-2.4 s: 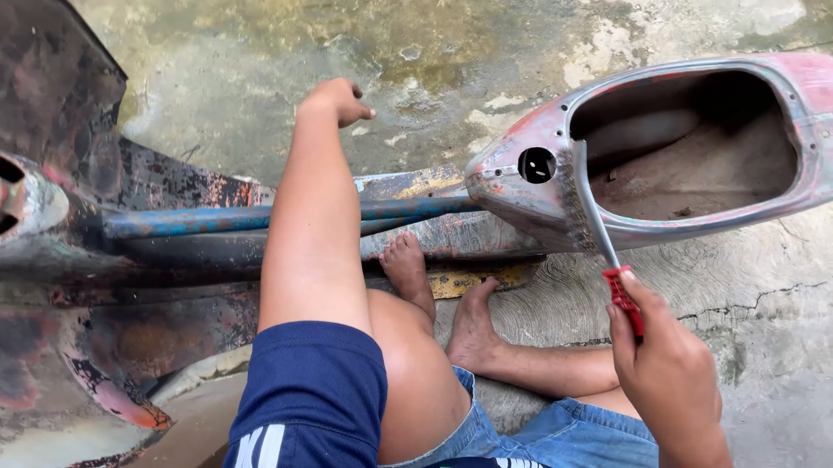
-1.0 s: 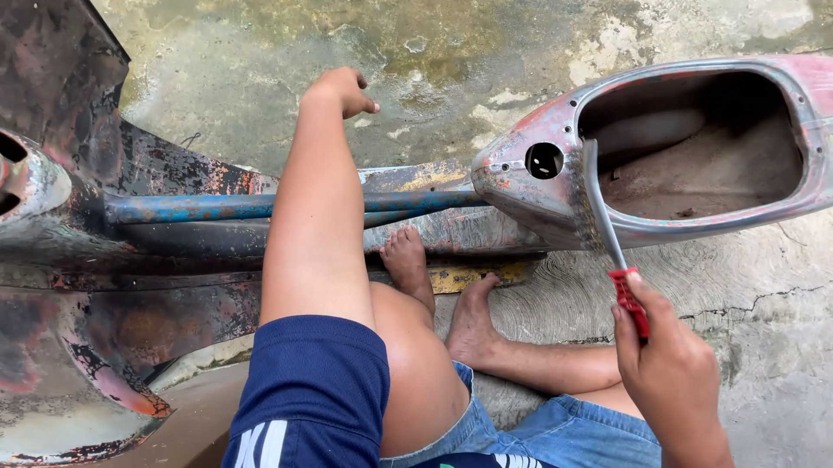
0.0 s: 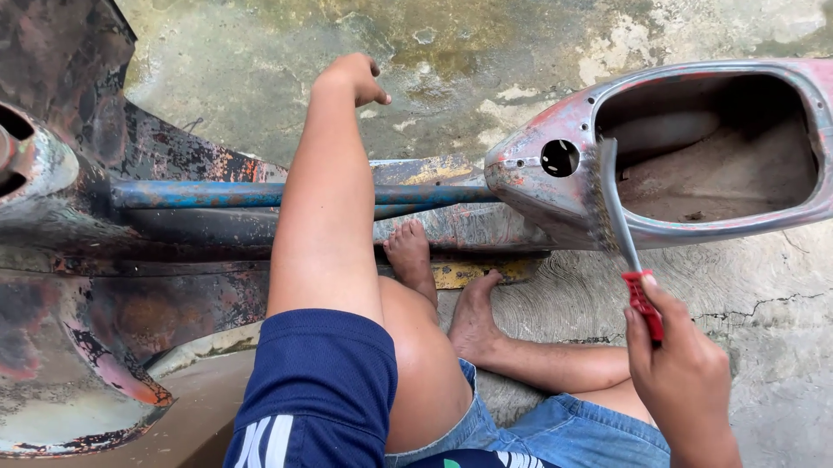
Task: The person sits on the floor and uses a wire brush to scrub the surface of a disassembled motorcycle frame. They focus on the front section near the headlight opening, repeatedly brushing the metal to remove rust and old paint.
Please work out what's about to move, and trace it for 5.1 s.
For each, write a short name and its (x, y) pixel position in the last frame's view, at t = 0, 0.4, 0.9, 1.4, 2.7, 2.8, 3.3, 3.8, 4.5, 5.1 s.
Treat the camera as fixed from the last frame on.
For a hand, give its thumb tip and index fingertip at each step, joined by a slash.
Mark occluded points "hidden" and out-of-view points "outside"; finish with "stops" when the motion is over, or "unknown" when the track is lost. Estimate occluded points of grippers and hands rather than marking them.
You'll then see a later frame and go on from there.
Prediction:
red-handled wire brush: (626, 243) (619, 221) (615, 203) (616, 187) (617, 222) (622, 238) (627, 244) (626, 252) (623, 234) (613, 207)
right hand: (633, 314)/(647, 286) (628, 290)/(644, 261) (624, 271)/(639, 240) (626, 255)/(641, 226) (622, 292)/(641, 262) (626, 307)/(643, 278) (632, 315)/(648, 283) (634, 323)/(649, 290) (632, 306)/(644, 274) (622, 279)/(634, 248)

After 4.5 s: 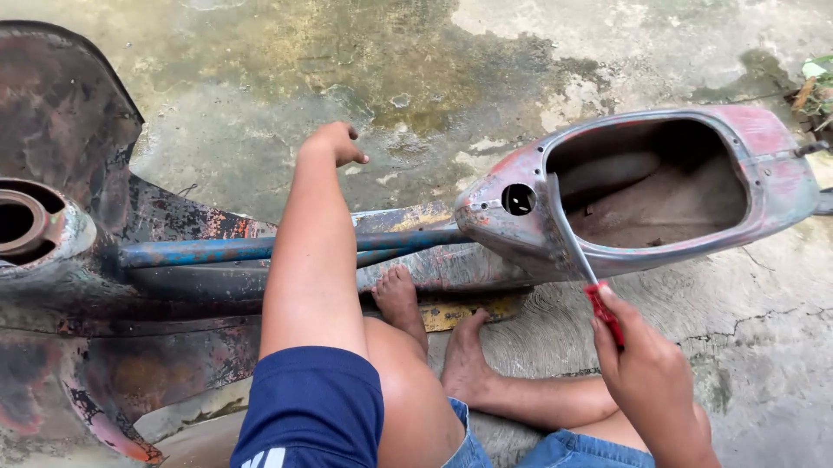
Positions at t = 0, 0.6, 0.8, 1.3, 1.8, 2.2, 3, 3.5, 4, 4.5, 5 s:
red-handled wire brush: (581, 260) (568, 237) (577, 256) (577, 257) (579, 263) (577, 253) (567, 234) (568, 232) (569, 239) (568, 243) (566, 227)
right hand: (598, 326)/(603, 295) (586, 301)/(590, 272) (592, 322)/(599, 291) (590, 323)/(598, 293) (591, 331)/(601, 298) (591, 319)/(599, 287) (580, 298)/(589, 269) (582, 293)/(589, 266) (581, 302)/(590, 272) (580, 307)/(589, 275) (577, 287)/(588, 259)

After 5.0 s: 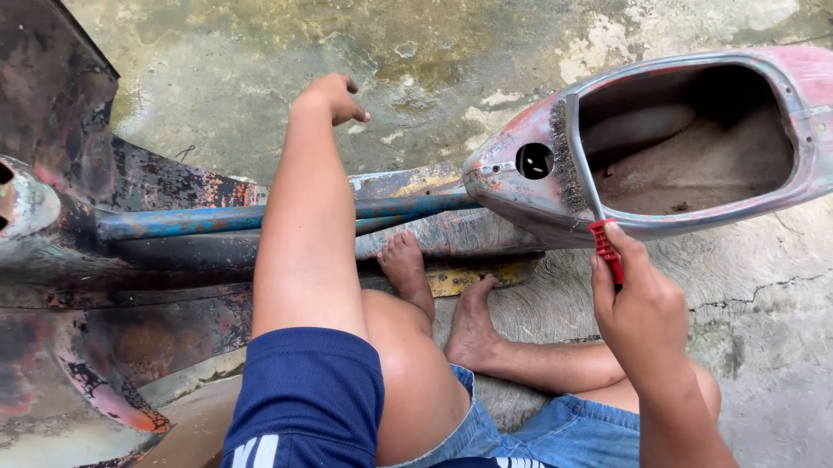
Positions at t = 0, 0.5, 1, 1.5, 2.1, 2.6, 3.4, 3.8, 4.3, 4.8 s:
red-handled wire brush: (588, 194) (590, 193) (599, 221) (591, 230) (588, 241) (598, 241) (594, 231) (595, 239) stops
right hand: (597, 260)/(612, 230) (598, 260)/(608, 230) (605, 285)/(616, 255) (605, 295)/(614, 266) (607, 307)/(614, 277) (611, 310)/(619, 279) (610, 295)/(615, 268) (606, 303)/(611, 271) (611, 305)/(617, 274) (612, 308)/(618, 277)

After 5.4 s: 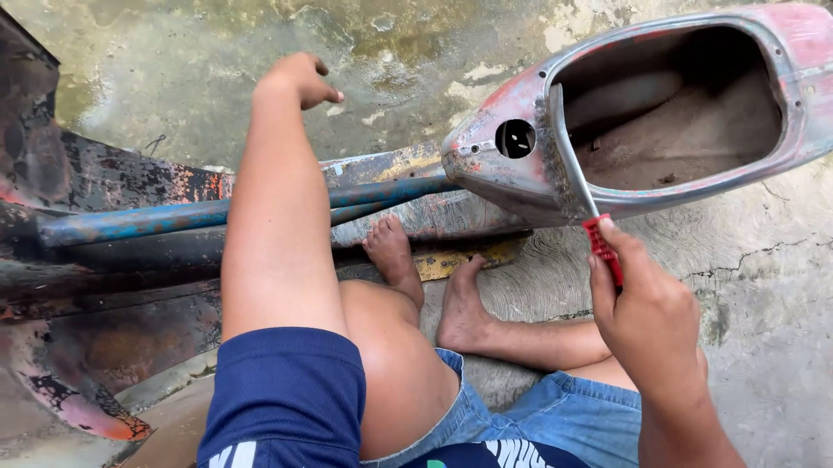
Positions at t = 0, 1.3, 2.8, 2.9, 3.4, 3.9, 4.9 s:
red-handled wire brush: (581, 189) (568, 170) (576, 194) (574, 205) (560, 159) (569, 153) (571, 143)
right hand: (596, 260)/(605, 226) (583, 240)/(592, 208) (576, 268)/(602, 233) (573, 278)/(600, 246) (552, 234)/(575, 199) (559, 230)/(583, 199) (558, 219)/(583, 187)

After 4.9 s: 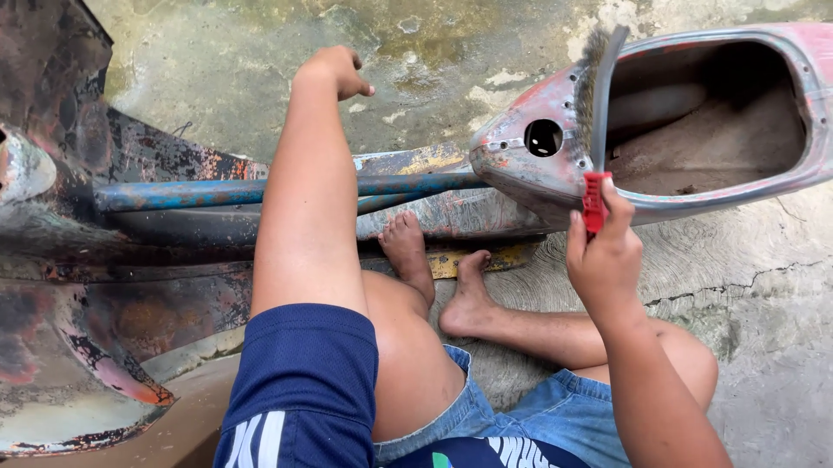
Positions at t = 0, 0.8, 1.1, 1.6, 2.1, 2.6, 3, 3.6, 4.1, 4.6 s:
red-handled wire brush: (597, 143) (598, 200) (583, 162) (586, 192) (585, 219) (604, 241) (639, 238) (613, 207) (607, 192) (618, 223)
right hand: (579, 218)/(607, 187) (585, 273)/(612, 247) (593, 239)/(605, 196) (595, 262)/(607, 224) (575, 290)/(598, 263) (613, 313)/(630, 281) (678, 305)/(687, 280) (636, 278)/(642, 241) (632, 265)/(637, 226) (640, 297)/(649, 257)

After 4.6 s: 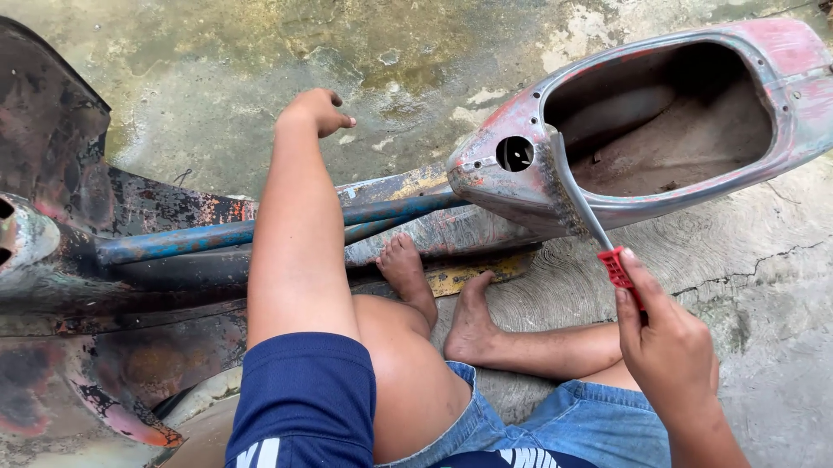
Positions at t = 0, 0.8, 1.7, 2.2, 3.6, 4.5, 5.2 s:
red-handled wire brush: (594, 225) (577, 199) (581, 225) (576, 200) (557, 149) (566, 186) (568, 169)
right hand: (623, 294)/(626, 254) (609, 265)/(608, 228) (608, 291)/(611, 252) (603, 264)/(606, 226) (572, 217)/(582, 173) (580, 261)/(594, 213) (578, 247)/(595, 201)

